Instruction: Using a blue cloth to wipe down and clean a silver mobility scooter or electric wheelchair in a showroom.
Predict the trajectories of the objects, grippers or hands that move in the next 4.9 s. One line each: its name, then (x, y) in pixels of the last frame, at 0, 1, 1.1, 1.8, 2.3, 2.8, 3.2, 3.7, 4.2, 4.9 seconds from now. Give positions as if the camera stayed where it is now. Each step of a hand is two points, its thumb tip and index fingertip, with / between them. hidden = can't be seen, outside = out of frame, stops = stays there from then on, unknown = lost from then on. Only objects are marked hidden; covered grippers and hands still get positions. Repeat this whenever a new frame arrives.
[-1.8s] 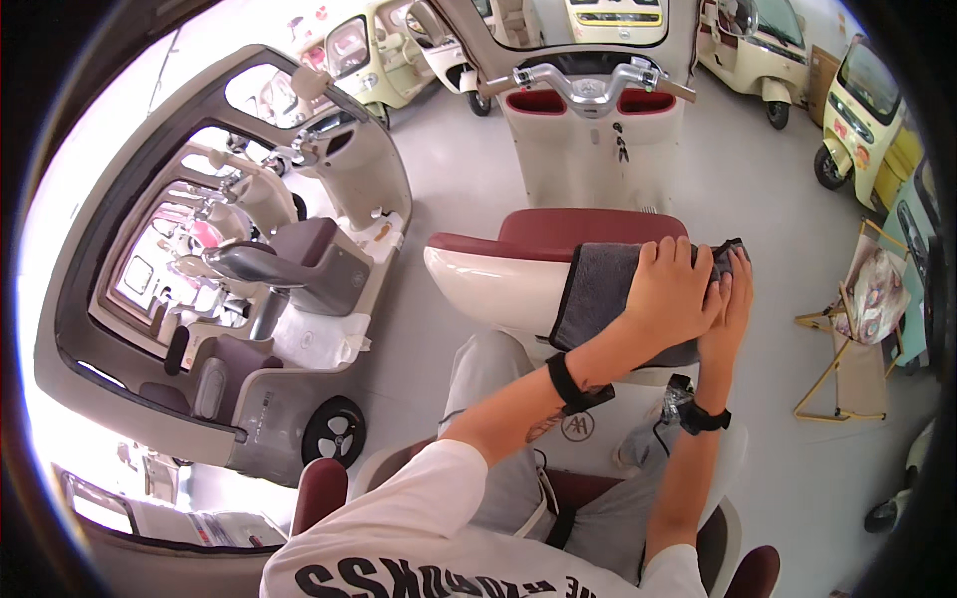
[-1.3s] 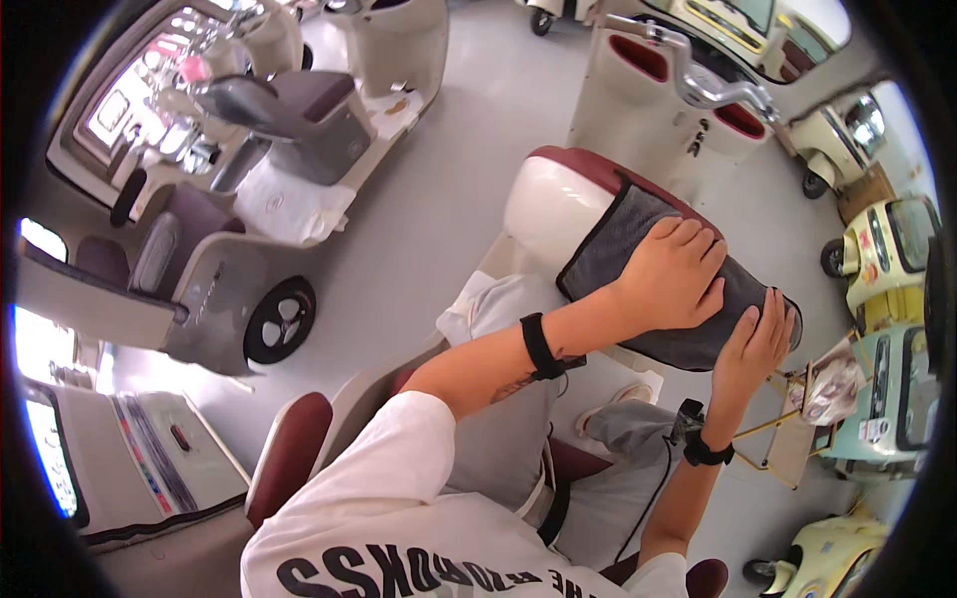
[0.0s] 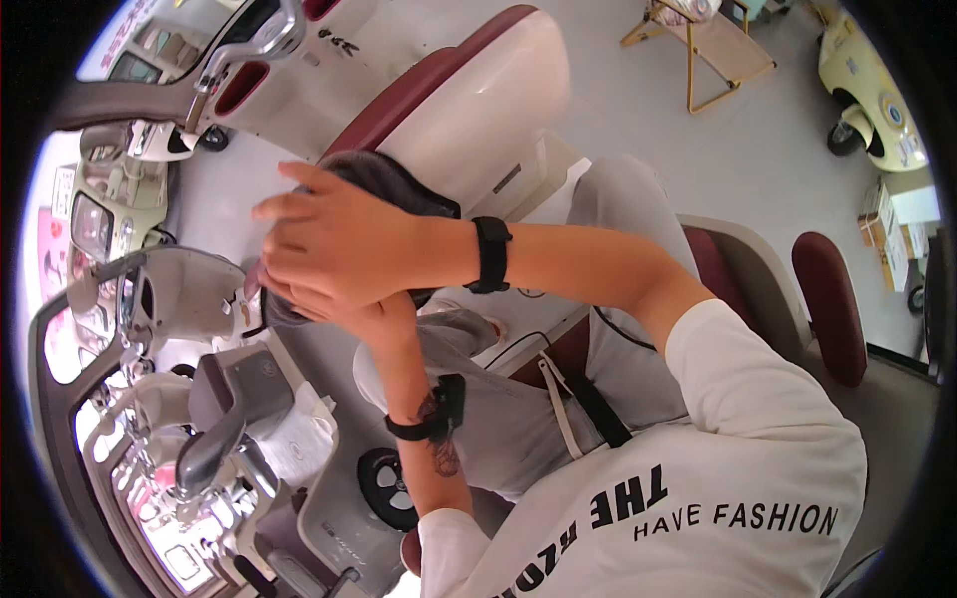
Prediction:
grey and blue cleaning cloth: (366, 194) (460, 85) (470, 87) (526, 201) (484, 276) (497, 265) (473, 275) (459, 290) (490, 279) (483, 230)
left hand: (366, 251)/(294, 257) (570, 50)/(549, 26) (571, 83)/(561, 63) (504, 227)/(508, 230) (486, 302)/(488, 303) (507, 278)/(507, 281) (491, 293)/(488, 296) (492, 341)/(484, 340) (505, 322)/(499, 319) (454, 247)/(439, 247)
right hand: (290, 279)/(293, 268) (552, 34)/(548, 44) (538, 56)/(535, 65) (516, 177)/(514, 189) (472, 265)/(469, 275) (483, 237)/(474, 239) (452, 240)/(444, 239) (424, 274)/(417, 269) (457, 247)/(451, 248) (506, 170)/(496, 170)

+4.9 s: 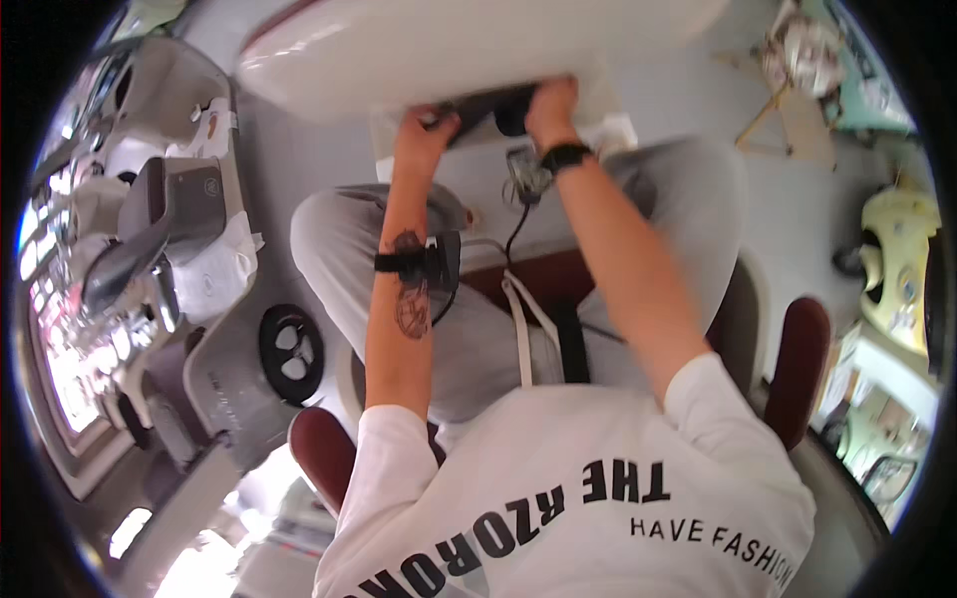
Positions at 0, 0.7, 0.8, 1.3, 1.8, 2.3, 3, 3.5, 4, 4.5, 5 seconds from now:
grey and blue cleaning cloth: (486, 109) (324, 115) (320, 109) (422, 65) (484, 42) (338, 88) (328, 107) (321, 110) (170, 284) (288, 447) (332, 474)
left hand: (447, 111)/(429, 106) (227, 35)/(227, 41) (233, 35)/(238, 37) outside outside (322, 104)/(282, 66) (304, 115)/(301, 107) (279, 108)/(279, 96) (161, 334)/(131, 330) (350, 460)/(322, 450) (377, 500)/(354, 499)
right hand: (542, 64)/(532, 59) (310, 39)/(294, 14) (294, 53)/(285, 27) outside outside (311, 21)/(293, 0) (246, 99)/(233, 81) (236, 95)/(233, 76) (133, 209)/(109, 198) (210, 433)/(181, 423) (289, 438)/(265, 435)

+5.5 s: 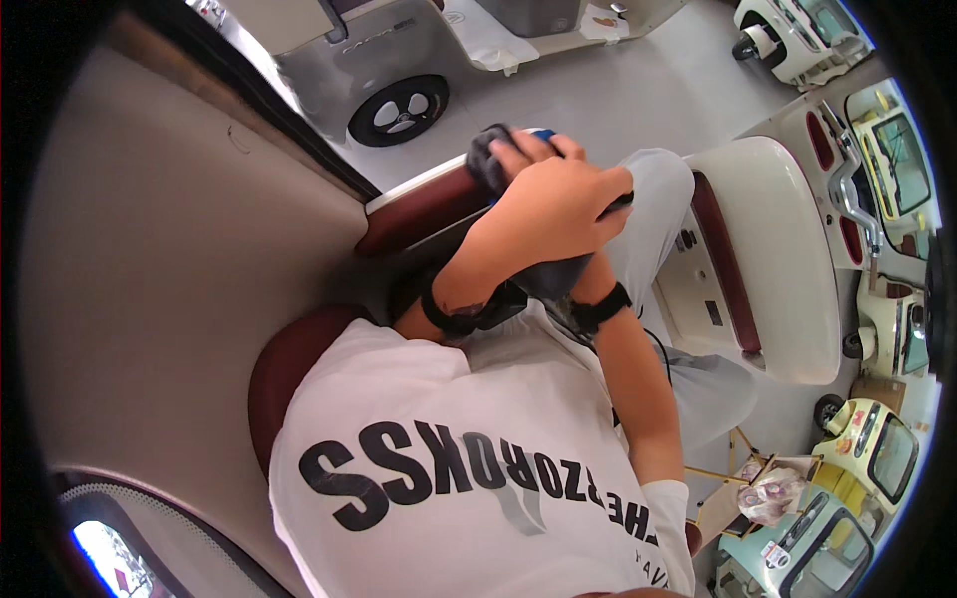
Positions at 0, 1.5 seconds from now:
grey and blue cleaning cloth: (516, 187) (450, 242)
left hand: (616, 214)/(608, 189) (661, 379)/(651, 355)
right hand: (520, 199)/(511, 160) (385, 174)/(332, 147)

